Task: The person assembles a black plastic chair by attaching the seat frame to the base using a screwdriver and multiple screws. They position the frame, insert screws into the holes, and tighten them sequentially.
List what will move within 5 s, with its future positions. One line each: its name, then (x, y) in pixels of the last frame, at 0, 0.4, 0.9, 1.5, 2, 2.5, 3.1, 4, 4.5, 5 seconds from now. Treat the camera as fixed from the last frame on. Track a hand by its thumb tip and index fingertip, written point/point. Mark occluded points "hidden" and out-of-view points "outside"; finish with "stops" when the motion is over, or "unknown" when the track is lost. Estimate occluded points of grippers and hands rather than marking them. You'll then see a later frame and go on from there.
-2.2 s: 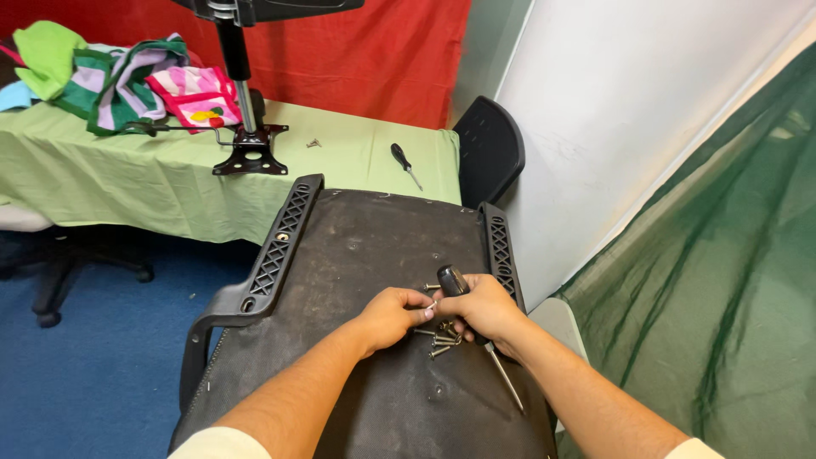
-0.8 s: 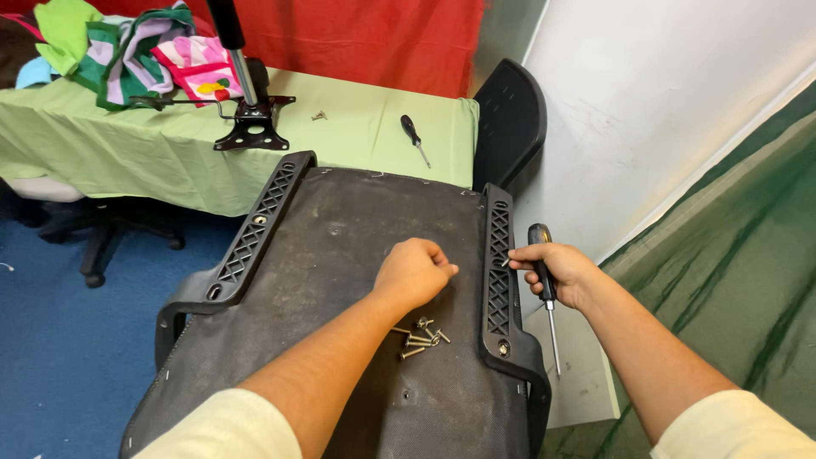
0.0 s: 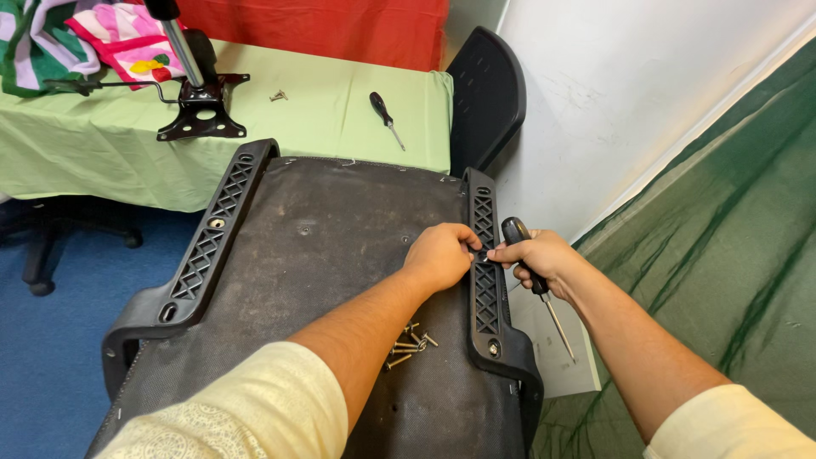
large black-handled screwdriver: (538, 284) (532, 282) (526, 288) (526, 291) (524, 245) (512, 230) (511, 233) (511, 239) (513, 251) (521, 283)
black lattice armrest bracket: (486, 287) (484, 289) (485, 286) (486, 279) (490, 269) (486, 264) (482, 268) (485, 271) stops
left hand: (471, 255)/(476, 250) (473, 257)/(476, 248) (482, 265)/(473, 239) (488, 251)/(459, 225) (480, 214)/(462, 217) (458, 188)/(449, 164) (460, 217)/(456, 156) (482, 247)/(486, 237) (486, 253)/(483, 241) (481, 246)/(480, 234)
right hand: (492, 255)/(500, 254) (485, 260)/(496, 256) (484, 252)/(499, 251) (490, 247)/(498, 248) (490, 210)/(496, 201) (481, 203)/(484, 196) (480, 206)/(479, 197) (481, 205)/(481, 202) (482, 210)/(489, 210) (487, 252)/(485, 226)

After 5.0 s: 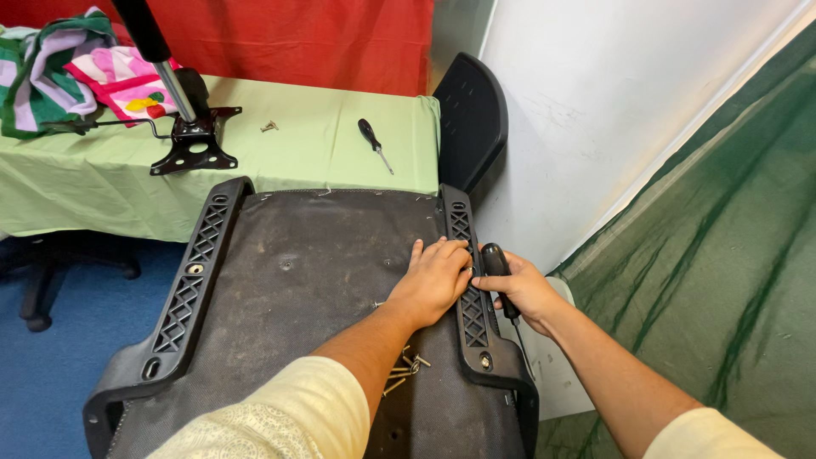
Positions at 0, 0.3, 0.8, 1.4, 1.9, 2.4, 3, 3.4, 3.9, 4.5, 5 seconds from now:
large black-handled screwdriver: (510, 310) (504, 314) (501, 317) (500, 314) (497, 315) (516, 277) (503, 210) (502, 217) (498, 222) (472, 225) (473, 220)
black lattice armrest bracket: (472, 305) (469, 305) (469, 305) (468, 305) (462, 303) (460, 300) stops
left hand: (467, 274)/(467, 261) (466, 273)/(464, 261) (461, 272)/(461, 258) (464, 267)/(460, 262) (460, 268)/(462, 258) (457, 265)/(458, 253) (454, 271)/(456, 255) (454, 270)/(456, 255) stops
right hand: (474, 280)/(472, 253) (469, 286)/(471, 255) (467, 289)/(468, 261) (466, 286)/(466, 260) (459, 285)/(458, 266) (497, 226)/(499, 219) (511, 178)/(538, 159) (504, 185)/(541, 168) (492, 192)/(537, 159) (467, 218)/(468, 175) (471, 202)/(470, 164)

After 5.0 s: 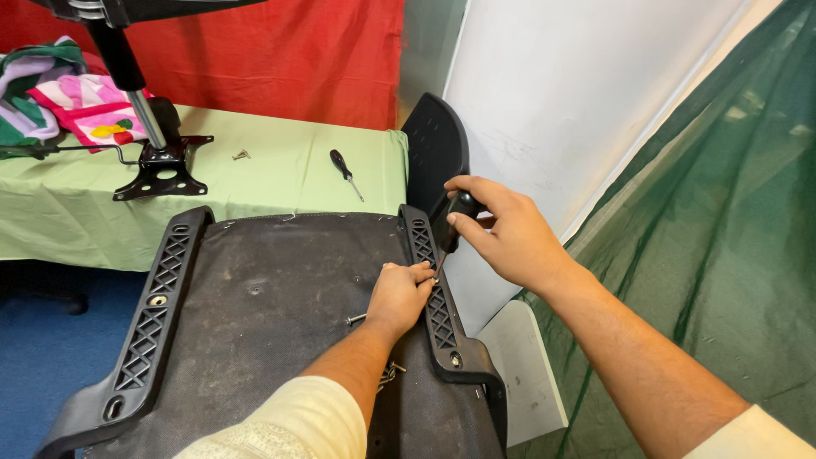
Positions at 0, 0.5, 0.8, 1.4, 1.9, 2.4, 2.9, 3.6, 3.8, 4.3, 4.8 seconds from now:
large black-handled screwdriver: (454, 236) (453, 236) (446, 234) (454, 232) (455, 225) (489, 245) (506, 344) (508, 352) (508, 350) (500, 291) (473, 231)
left hand: (431, 282)/(433, 270) (431, 284)/(430, 270) (430, 283)/(431, 271) (427, 279)/(427, 267) (427, 276)/(428, 263) (425, 276)/(426, 265) (436, 277)/(427, 269) (456, 274)/(431, 286) (457, 283)/(431, 281) (437, 281)/(437, 276) (435, 281)/(431, 278)
right hand: (453, 219)/(450, 185) (458, 213)/(454, 170) (442, 218)/(444, 182) (454, 219)/(456, 190) (448, 206)/(465, 180) (496, 188)/(503, 175) (440, 307)/(454, 304) (439, 317)/(457, 313) (453, 304)/(457, 314) (487, 238)/(484, 230) (482, 206)/(491, 172)

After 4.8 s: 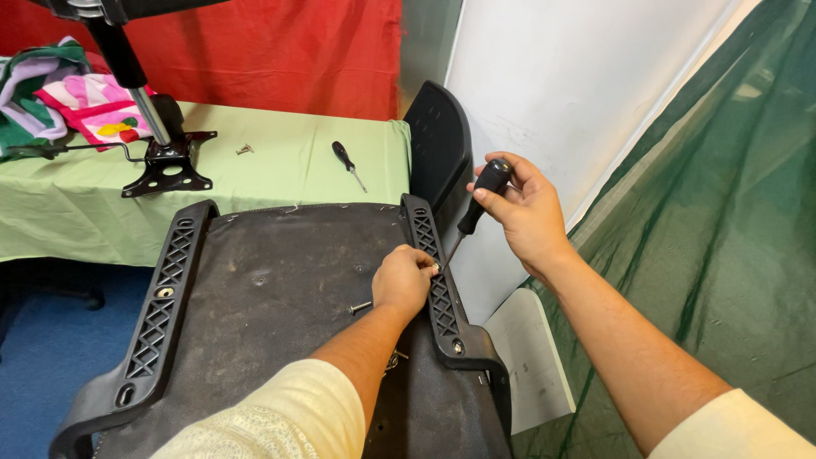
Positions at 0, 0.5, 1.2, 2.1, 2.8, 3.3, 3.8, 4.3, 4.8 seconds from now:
large black-handled screwdriver: (471, 217) (464, 214) (461, 223) (457, 214) (450, 218) (451, 212) (438, 213) (430, 215) (429, 217)
right hand: (479, 192)/(487, 157) (476, 199)/(475, 153) (472, 217)/(461, 171) (458, 207)/(462, 165) (452, 206)/(451, 164) (453, 195)/(448, 152) (424, 199)/(440, 168) (420, 205)/(421, 170) (418, 206)/(423, 167)

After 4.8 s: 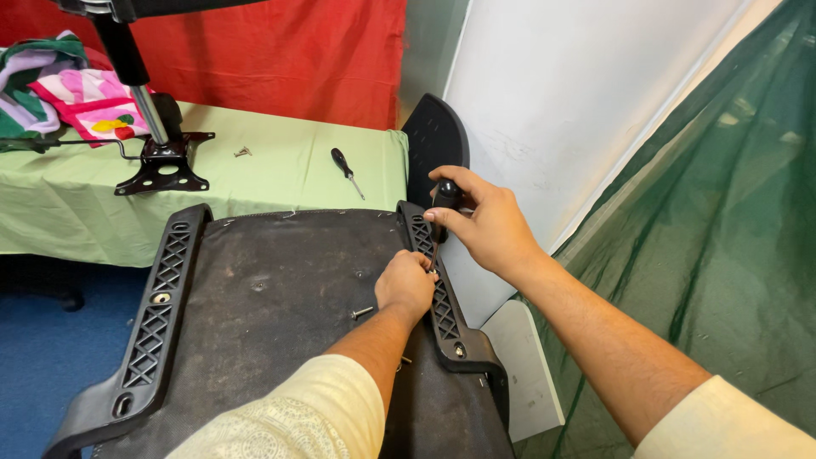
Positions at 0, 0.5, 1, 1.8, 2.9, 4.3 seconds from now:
large black-handled screwdriver: (440, 226) (447, 223) (443, 229) (448, 223) (455, 221) (458, 224)
left hand: (437, 275)/(429, 268) (436, 277)/(431, 272) (435, 279)/(433, 273) (460, 240)/(451, 227) (463, 240)/(472, 226) (472, 250)/(460, 232)
right hand: (430, 215)/(436, 178) (445, 214)/(438, 175) (433, 216)/(431, 179) (433, 203)/(447, 175) (453, 201)/(452, 167) (463, 210)/(457, 180)

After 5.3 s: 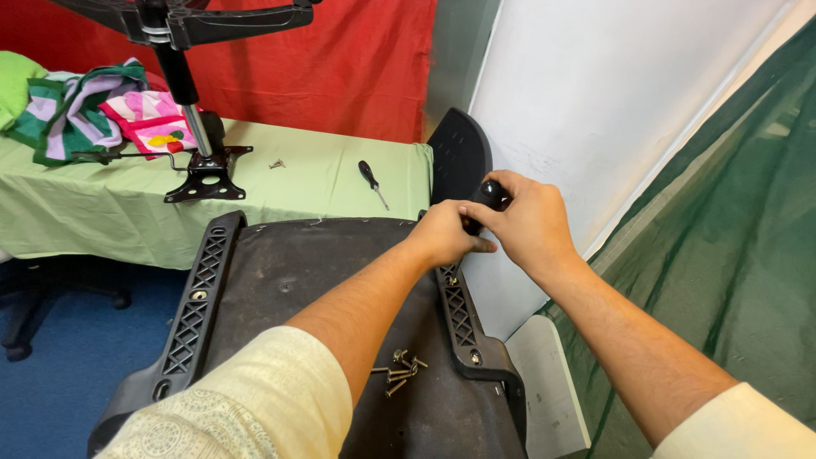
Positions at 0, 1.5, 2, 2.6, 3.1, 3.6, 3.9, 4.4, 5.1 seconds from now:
large black-handled screwdriver: (473, 224) (470, 230) (464, 223) (464, 228) (464, 224) (455, 227) (458, 227) (453, 229) (465, 221)
left hand: (488, 253)/(480, 227) (477, 252)/(481, 225) (475, 243)/(476, 233) (473, 245)/(468, 229) (473, 249)/(463, 222) (463, 236)/(463, 228) (468, 250)/(450, 228) (460, 244)/(464, 232) (473, 240)/(475, 225)
right hand: (463, 208)/(484, 189) (463, 215)/(477, 191) (468, 208)/(466, 160) (458, 206)/(468, 190) (449, 209)/(465, 198) (453, 217)/(448, 197) (442, 199)/(461, 195) (458, 220)/(460, 195) (467, 206)/(470, 157)

